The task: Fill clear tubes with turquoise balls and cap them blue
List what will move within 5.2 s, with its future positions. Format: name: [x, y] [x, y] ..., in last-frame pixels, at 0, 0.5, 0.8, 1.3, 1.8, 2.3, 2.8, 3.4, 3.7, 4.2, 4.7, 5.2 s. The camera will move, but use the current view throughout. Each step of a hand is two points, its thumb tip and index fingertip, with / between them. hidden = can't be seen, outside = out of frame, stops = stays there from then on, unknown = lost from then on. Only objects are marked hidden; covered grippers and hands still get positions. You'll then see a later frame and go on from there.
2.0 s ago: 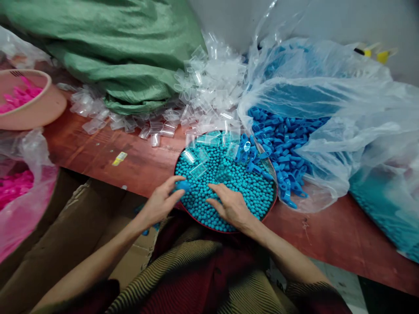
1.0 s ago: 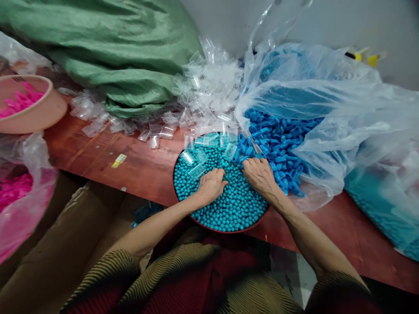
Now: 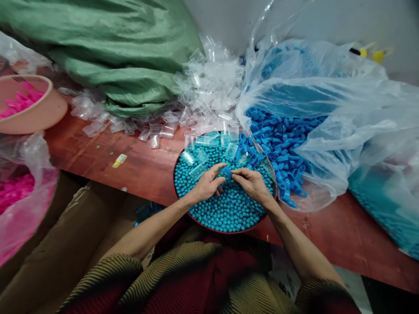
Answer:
clear plastic tube: [221, 175] [219, 178] [220, 185] [221, 183] [220, 185] [220, 184] [217, 184] [163, 193] hidden hidden hidden hidden
blue plastic cap: [228, 174] [225, 178] [225, 184] [227, 182] [225, 183] [225, 182] [221, 181] [171, 191] hidden hidden hidden hidden
blue plastic cap: hidden hidden hidden hidden hidden hidden hidden hidden hidden [243, 163] [233, 169] [226, 169]
left hand: [225, 179]/[226, 166] [224, 180]/[224, 173] [225, 187]/[226, 181] [228, 186]/[227, 178] [228, 186]/[227, 180] [225, 185]/[224, 179] [226, 186]/[226, 179] [170, 191]/[174, 183] [187, 182]/[190, 177] [227, 179]/[226, 174] [224, 175]/[224, 173] [225, 178]/[227, 165]
right hand: [232, 176]/[227, 175] [232, 185]/[228, 177] [231, 187]/[232, 175] [231, 184]/[227, 177] [229, 188]/[225, 184] [229, 182]/[226, 167] [212, 200]/[219, 168] [222, 185]/[219, 174] [254, 165]/[251, 162] [242, 165]/[246, 164] [236, 173]/[229, 166] [230, 171]/[226, 169]

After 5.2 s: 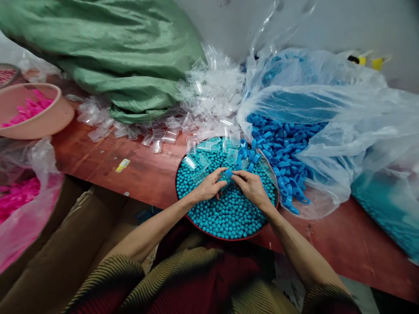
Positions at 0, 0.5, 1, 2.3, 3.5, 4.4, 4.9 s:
clear plastic tube: [223, 177] [223, 181] [222, 182] [213, 189] hidden hidden hidden
blue plastic cap: [228, 174] [228, 179] [227, 180] [215, 185] hidden hidden hidden
clear plastic tube: hidden hidden hidden hidden hidden [233, 174] [227, 181]
blue plastic cap: hidden hidden hidden hidden hidden [243, 174] [232, 180]
left hand: [227, 183]/[228, 170] [228, 186]/[231, 172] [229, 187]/[230, 177] [216, 188]/[219, 182] [230, 179]/[231, 173] [235, 179]/[236, 174] [233, 186]/[235, 173]
right hand: [232, 176]/[228, 175] [234, 184]/[230, 188] [237, 189]/[229, 183] [213, 202]/[217, 176] [274, 178]/[269, 175] [247, 177]/[243, 176] [237, 183]/[233, 183]

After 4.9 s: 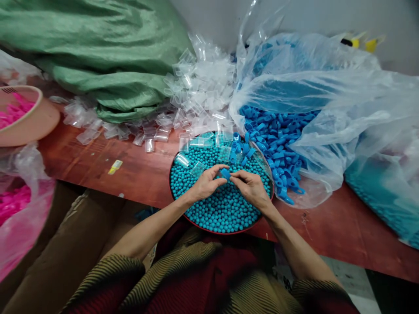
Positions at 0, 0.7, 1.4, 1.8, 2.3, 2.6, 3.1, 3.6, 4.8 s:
clear plastic tube: [221, 176] [219, 179] [218, 182] [218, 182] [217, 181] [216, 183] [146, 195] hidden [125, 188]
blue plastic cap: [226, 174] [226, 178] [223, 182] [224, 181] [221, 177] [219, 180] [154, 193] hidden [134, 181]
left hand: [227, 180]/[229, 167] [226, 184]/[226, 174] [227, 188]/[228, 179] [226, 185]/[226, 178] [224, 182]/[226, 171] [225, 183]/[225, 179] [158, 192]/[160, 186] [146, 177]/[148, 170] [207, 163]/[205, 157]
right hand: [231, 178]/[227, 178] [235, 176]/[233, 165] [230, 187]/[224, 184] [230, 179]/[228, 168] [212, 198]/[221, 170] [209, 197]/[221, 173] [224, 189]/[221, 180] [231, 180]/[227, 175] [226, 170]/[222, 162]

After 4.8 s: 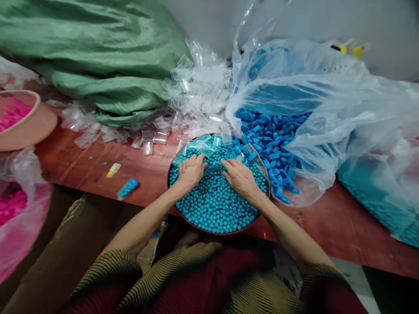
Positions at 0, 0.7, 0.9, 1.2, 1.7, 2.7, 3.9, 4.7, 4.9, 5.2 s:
clear plastic tube: hidden [218, 172] [213, 174] [213, 172] [212, 176] [212, 178] [213, 186] [214, 183] [213, 184] [210, 188]
blue plastic cap: hidden hidden hidden hidden [221, 175] [216, 175] [217, 184] [217, 179] [214, 181] [210, 184]
left hand: [205, 165]/[203, 159] [219, 172]/[218, 175] [215, 172]/[213, 176] [218, 174]/[216, 171] [216, 179]/[215, 174] [217, 182]/[218, 168] [222, 192]/[221, 179] [219, 186]/[221, 169] [220, 185]/[221, 178] [216, 186]/[215, 186]
right hand: [223, 172]/[220, 164] [223, 172]/[222, 174] [231, 169]/[230, 170] [225, 161]/[226, 153] [228, 169]/[227, 171] [222, 180]/[216, 179] [223, 187]/[217, 187] [208, 200]/[215, 166] [207, 202]/[212, 168] [202, 204]/[207, 173]

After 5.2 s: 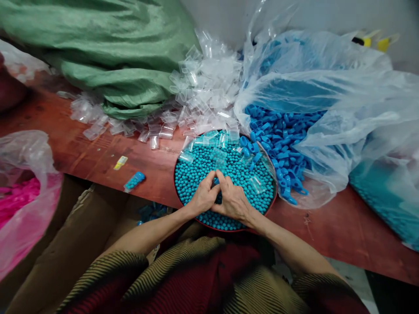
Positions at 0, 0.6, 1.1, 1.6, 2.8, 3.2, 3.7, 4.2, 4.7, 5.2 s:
clear plastic tube: [215, 184] [179, 175] [149, 168] stops
blue plastic cap: [216, 181] [153, 165] [145, 162] stops
bunch of clear plastic tubes: hidden hidden [228, 175] [223, 177] [221, 174] [223, 175] [224, 177] [227, 177] [225, 180] [223, 183]
left hand: [222, 183]/[221, 183] [160, 166]/[157, 157] [225, 171]/[222, 167] [220, 184]/[223, 175] [221, 183]/[221, 165] [223, 184]/[228, 177] [218, 186]/[223, 171] [226, 188]/[224, 160] unknown
right hand: [207, 200]/[213, 170] [252, 188]/[251, 176] [235, 180]/[232, 175] [225, 183]/[223, 179] [220, 161]/[218, 163] [184, 160]/[181, 153] [228, 166]/[225, 158] [230, 169]/[228, 170] [215, 174]/[222, 155] [210, 147]/[207, 138]

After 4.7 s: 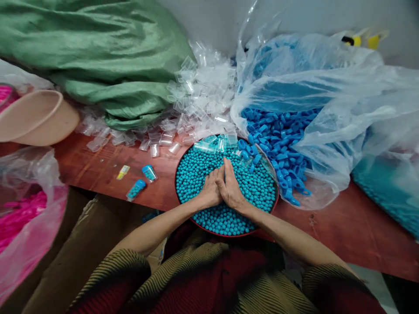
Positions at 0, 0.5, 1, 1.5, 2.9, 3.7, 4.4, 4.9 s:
bunch of clear plastic tubes: [226, 184] [224, 187] [223, 185] [226, 179] [218, 169] [217, 174] [223, 176] [219, 179]
right hand: [215, 179]/[221, 159] [209, 152]/[206, 143] [227, 150]/[222, 145] [227, 170]/[221, 167] unknown

